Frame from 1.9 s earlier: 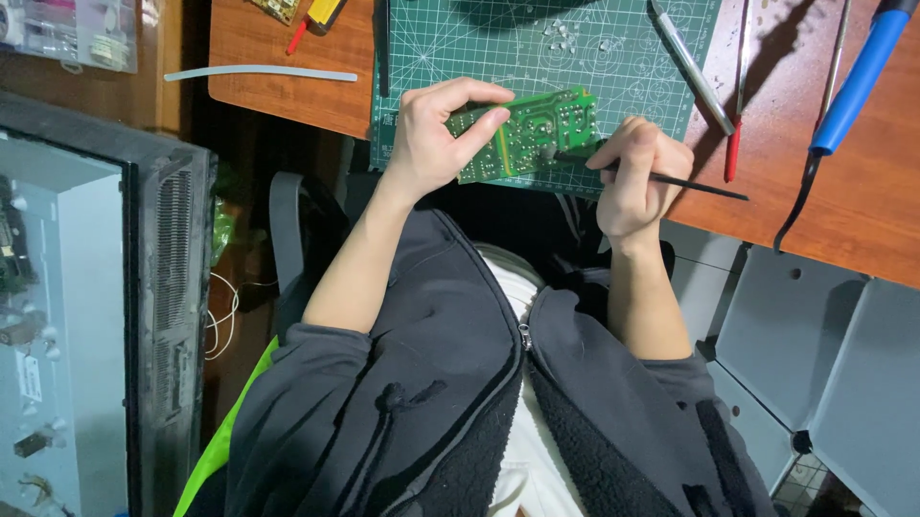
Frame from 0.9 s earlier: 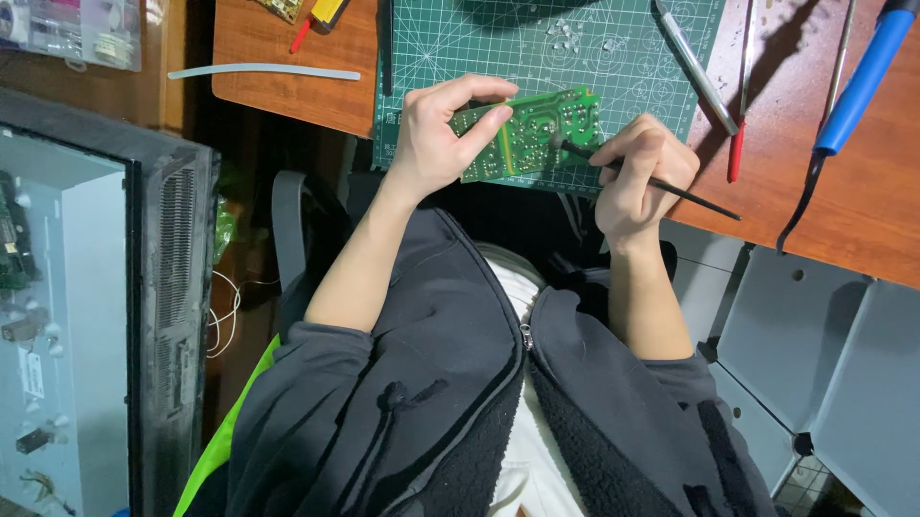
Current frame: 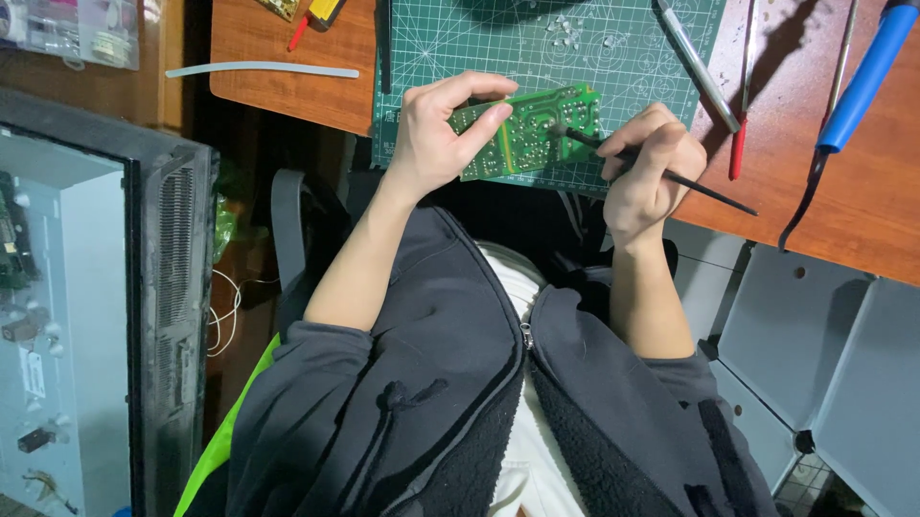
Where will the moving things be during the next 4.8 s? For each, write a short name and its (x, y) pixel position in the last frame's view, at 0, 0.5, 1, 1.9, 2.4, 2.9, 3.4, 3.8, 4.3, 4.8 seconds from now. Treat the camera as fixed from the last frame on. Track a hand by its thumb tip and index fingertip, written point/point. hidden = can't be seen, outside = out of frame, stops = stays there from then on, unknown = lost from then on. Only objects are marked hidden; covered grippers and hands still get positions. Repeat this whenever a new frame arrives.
thin black brush: (663, 172) (659, 171) (651, 169) (656, 170) (656, 170) (640, 175) (653, 174) (657, 170) (649, 178) (647, 175)
right hand: (677, 130)/(598, 157) (653, 122)/(593, 170) (634, 115)/(590, 164) (644, 114)/(594, 162) (649, 119)/(593, 156) (625, 125)/(578, 157) (639, 120)/(590, 167) (658, 124)/(593, 148) (649, 131)/(589, 153) (639, 128)/(587, 160)

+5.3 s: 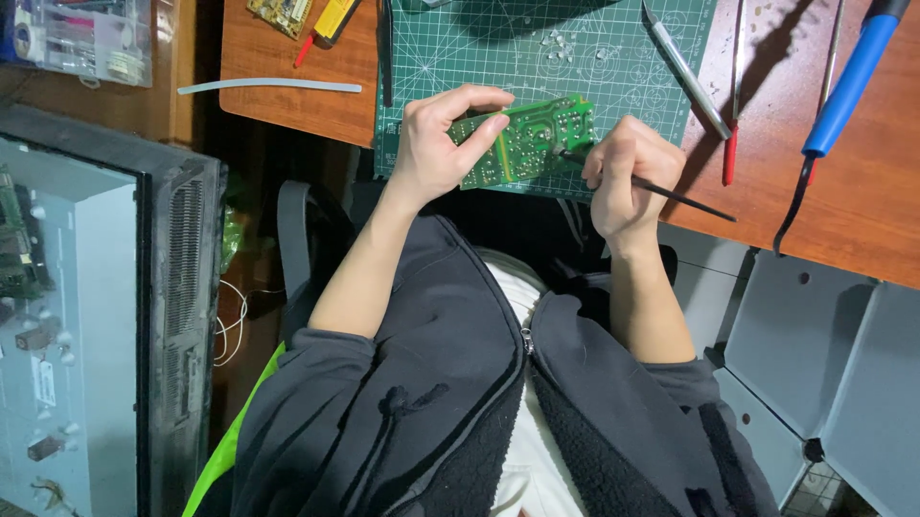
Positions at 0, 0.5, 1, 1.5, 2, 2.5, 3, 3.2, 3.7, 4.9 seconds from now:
right hand: (626, 137)/(588, 186) (635, 144)/(585, 184) (634, 138)/(588, 184) (628, 133)/(588, 187) (628, 132)/(585, 183) (631, 134)/(580, 169) (620, 132)/(579, 173) (624, 130)/(587, 181) (630, 123)/(586, 170) (635, 128)/(595, 188)

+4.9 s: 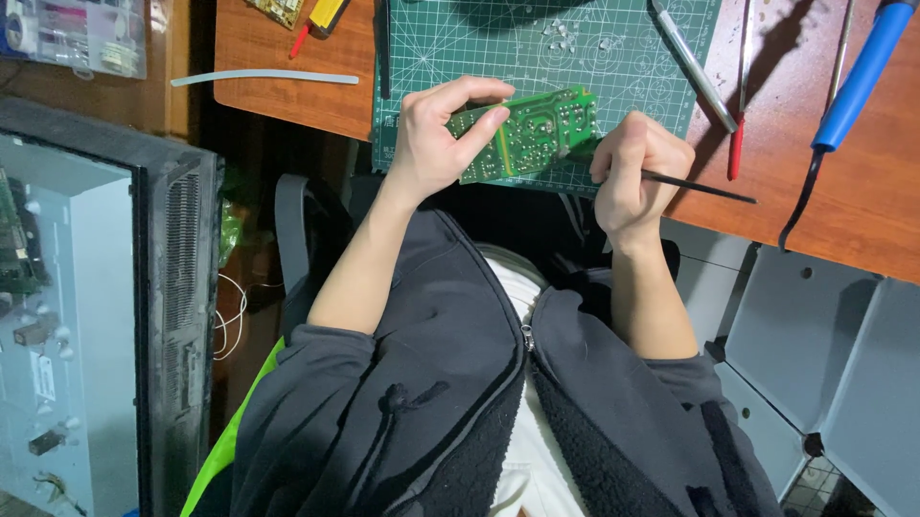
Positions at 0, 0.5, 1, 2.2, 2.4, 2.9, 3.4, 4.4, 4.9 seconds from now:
right hand: (639, 122)/(597, 182) (622, 125)/(594, 183) (626, 121)/(592, 180) (617, 120)/(594, 182) (615, 120)/(596, 180) (615, 119)/(594, 178) stops

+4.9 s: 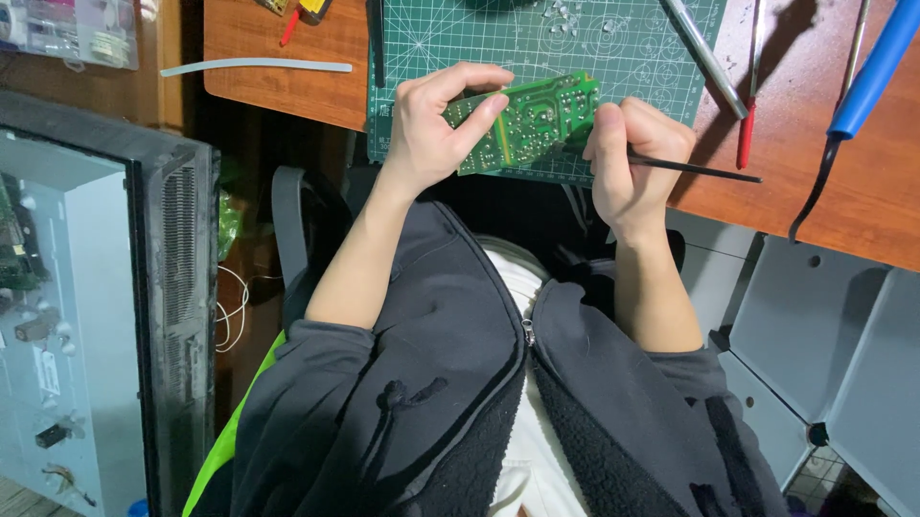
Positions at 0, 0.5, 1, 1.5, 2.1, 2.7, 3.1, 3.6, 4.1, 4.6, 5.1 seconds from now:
right hand: (611, 105)/(594, 164) (609, 104)/(592, 163) (608, 106)/(592, 162) (610, 104)/(591, 160) (608, 106)/(589, 159) (608, 105)/(589, 161) (608, 106)/(592, 162) (608, 106)/(589, 159) (608, 106)/(592, 159) (608, 106)/(589, 159) (611, 102)/(610, 130)

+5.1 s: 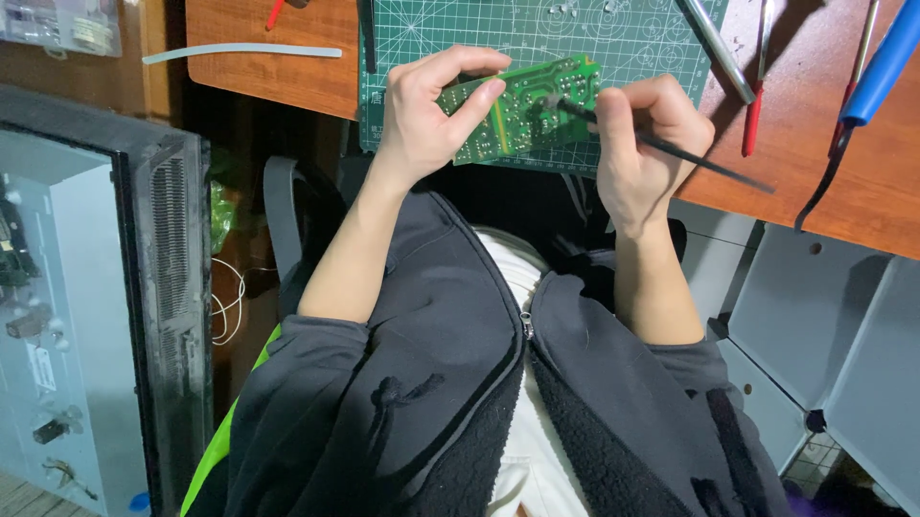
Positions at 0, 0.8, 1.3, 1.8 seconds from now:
right hand: (612, 87)/(610, 117) (624, 90)/(583, 131) (635, 92)/(590, 135) (593, 93)/(585, 132)

